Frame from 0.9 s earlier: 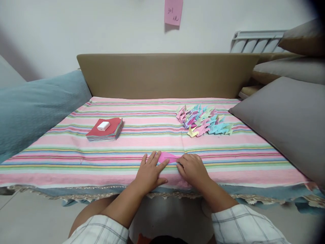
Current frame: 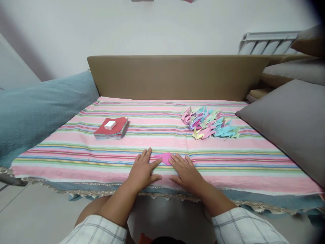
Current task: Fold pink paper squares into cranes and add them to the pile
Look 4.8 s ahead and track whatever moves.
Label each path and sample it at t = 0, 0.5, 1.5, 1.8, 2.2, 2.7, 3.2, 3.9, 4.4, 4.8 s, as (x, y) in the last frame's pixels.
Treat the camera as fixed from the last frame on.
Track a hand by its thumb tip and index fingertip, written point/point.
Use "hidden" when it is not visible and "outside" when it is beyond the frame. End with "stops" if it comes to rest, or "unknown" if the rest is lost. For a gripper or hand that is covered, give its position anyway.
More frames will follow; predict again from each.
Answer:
left hand: (159, 178)/(162, 159) (156, 161)/(155, 157) (167, 162)/(164, 163) (167, 160)/(163, 162) (167, 159)/(162, 162) (163, 160)/(169, 161) (163, 160)/(169, 159) (161, 163)/(167, 159) (164, 167)/(169, 162) (164, 168)/(169, 163)
right hand: (170, 177)/(168, 160) (171, 174)/(168, 160) (172, 161)/(172, 163) (171, 159)/(173, 163) (171, 159)/(174, 163) (173, 159)/(170, 160) (179, 164)/(168, 162) (178, 163)/(171, 164) (173, 157)/(171, 151) (172, 158)/(170, 154)

